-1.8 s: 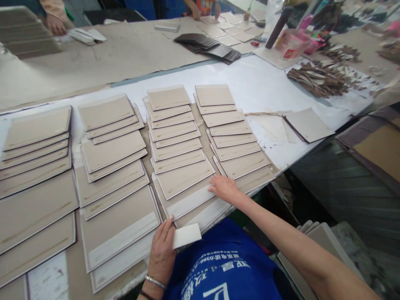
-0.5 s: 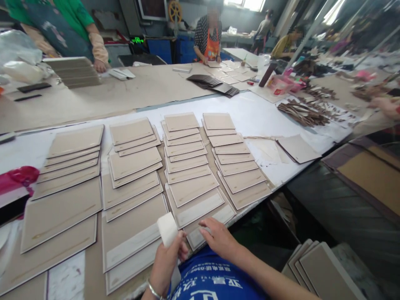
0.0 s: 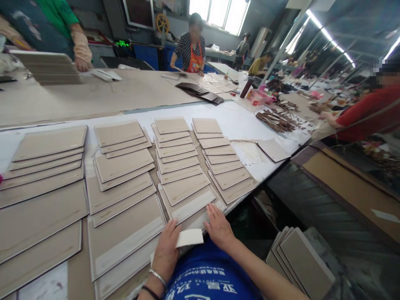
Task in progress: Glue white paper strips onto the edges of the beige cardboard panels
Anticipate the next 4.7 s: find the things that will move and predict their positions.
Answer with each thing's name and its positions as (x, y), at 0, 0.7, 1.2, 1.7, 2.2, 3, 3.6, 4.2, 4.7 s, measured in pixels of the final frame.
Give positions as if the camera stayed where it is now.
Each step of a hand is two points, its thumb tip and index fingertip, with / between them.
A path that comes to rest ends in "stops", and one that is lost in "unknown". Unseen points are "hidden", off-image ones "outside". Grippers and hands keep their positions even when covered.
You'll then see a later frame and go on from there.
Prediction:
bundle of white paper strips: (186, 238) (182, 238) (182, 239) (179, 222) (184, 217) (183, 208) (174, 212) (190, 224) (188, 217)
white paper strip: hidden hidden hidden hidden hidden hidden hidden (197, 202) (182, 193)
left hand: (175, 238)/(182, 227) (167, 245)/(182, 222) (168, 244)/(183, 222) (179, 226)/(183, 221) (195, 213)/(200, 222) (195, 205)/(194, 211) (184, 209)/(180, 208) (198, 224)/(195, 217) (181, 215)/(183, 215)
right hand: (206, 222)/(207, 207) (202, 216)/(202, 203) (201, 218)/(201, 203) (208, 207)/(205, 200) (186, 210)/(191, 214) (192, 202)/(198, 207) (186, 207)/(193, 210) (196, 199)/(199, 205) (183, 191)/(190, 193)

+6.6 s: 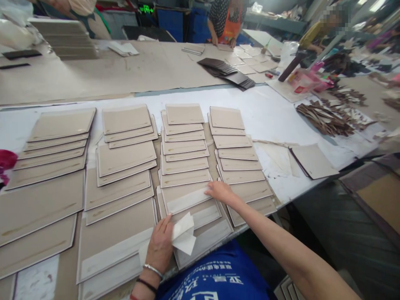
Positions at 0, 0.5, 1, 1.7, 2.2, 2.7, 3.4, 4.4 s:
bundle of white paper strips: (181, 232) (181, 232) (181, 232) (166, 218) (172, 232) (174, 231) (172, 231) (182, 232)
left hand: (168, 232)/(174, 229) (169, 231)/(175, 229) (169, 231)/(175, 228) (176, 227)/(178, 227) (188, 235)/(187, 225) (184, 232)/(186, 226) (183, 234)/(184, 224) (189, 238)/(190, 241)
right hand: (207, 192)/(209, 191) (207, 193)/(210, 190) (210, 191)/(214, 187) (205, 209)/(202, 205) (186, 224)/(182, 227) (188, 224)/(193, 229) (187, 232)/(193, 237) (201, 177)/(204, 183)

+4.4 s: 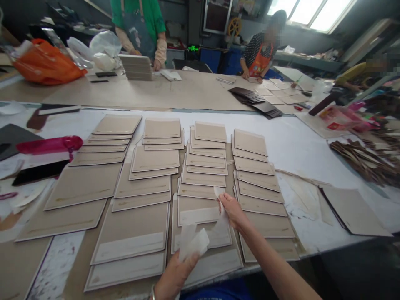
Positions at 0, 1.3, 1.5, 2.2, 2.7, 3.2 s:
bundle of white paper strips: (193, 246) (188, 209) stops
white paper strip: (221, 208) (190, 192) (193, 191) (199, 191) stops
left hand: (199, 254)/(198, 258) (178, 207)/(186, 205) stops
right hand: (219, 195)/(220, 201) (185, 188)/(187, 189) (191, 191)/(195, 189) (217, 191)/(219, 192) (216, 193)/(218, 192) (222, 193)/(225, 189)

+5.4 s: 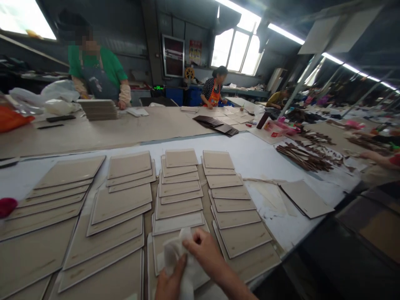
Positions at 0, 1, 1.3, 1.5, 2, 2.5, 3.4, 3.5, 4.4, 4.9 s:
bundle of white paper strips: (177, 257) (167, 256) (173, 232) (172, 226) stops
white paper strip: (187, 242) (182, 210) (173, 210) (173, 210) (175, 211) (176, 211) (179, 209) stops
left hand: (186, 256)/(191, 259) (169, 260)/(173, 256) (172, 242)/(167, 230) (171, 234)/(163, 218) (170, 233)/(162, 217) stops
right hand: (186, 244)/(195, 247) (182, 208)/(186, 211) (170, 207)/(174, 210) (170, 208)/(172, 211) (169, 208)/(171, 212) (168, 208)/(170, 212) (191, 205)/(194, 205) (191, 206)/(194, 205) (185, 219)/(185, 206) (190, 223)/(194, 207)

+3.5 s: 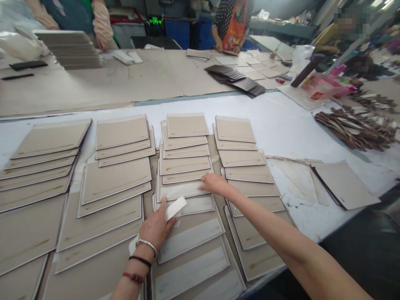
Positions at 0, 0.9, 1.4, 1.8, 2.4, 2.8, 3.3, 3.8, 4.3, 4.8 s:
bundle of white paper strips: (173, 210) (172, 209) (172, 208) (176, 213) (163, 205) (152, 267) outside (253, 294) (253, 282) (253, 276)
white paper strip: hidden hidden hidden hidden hidden (176, 252) (218, 277) (269, 250) (256, 237) (255, 236)
left hand: (174, 214)/(164, 197) (174, 214)/(164, 197) (173, 215)/(163, 197) (174, 226)/(170, 199) (170, 214)/(169, 213) (169, 275)/(173, 267) outside outside/(249, 296) (243, 271)/(249, 263) (242, 266)/(249, 258)
right hand: (200, 187)/(202, 185) (192, 205)/(191, 188) (197, 208)/(203, 188) (200, 205)/(201, 188) (198, 212)/(194, 200) (179, 253)/(183, 259) (220, 288)/(217, 287) (266, 243)/(271, 252) (257, 236)/(257, 237) (254, 235)/(254, 235)

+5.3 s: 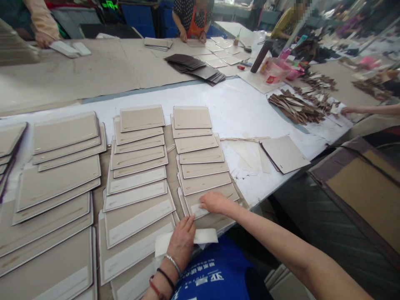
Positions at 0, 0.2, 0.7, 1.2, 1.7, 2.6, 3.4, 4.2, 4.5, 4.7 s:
bundle of white paper strips: (197, 238) (198, 236) (198, 236) (197, 237) (198, 236) (204, 236) (213, 282) (198, 270) (199, 268) (199, 266)
white paper strip: (204, 208) (206, 208) (210, 205) (210, 204) (214, 203) stops
white paper strip: hidden hidden hidden hidden hidden hidden (233, 247) (204, 232) stops
left hand: (187, 233)/(197, 225) (187, 233)/(196, 225) (184, 236)/(195, 226) (183, 238)/(195, 226) (183, 238)/(195, 226) (206, 239)/(210, 238) (210, 293)/outside (190, 259)/(198, 254) stops
right hand: (200, 207)/(202, 206) (212, 208)/(214, 204) (229, 196)/(230, 194) (229, 195)/(229, 193) (236, 189)/(237, 186) (216, 247)/(211, 236) (230, 243)/(228, 247) (202, 228)/(204, 229) stops

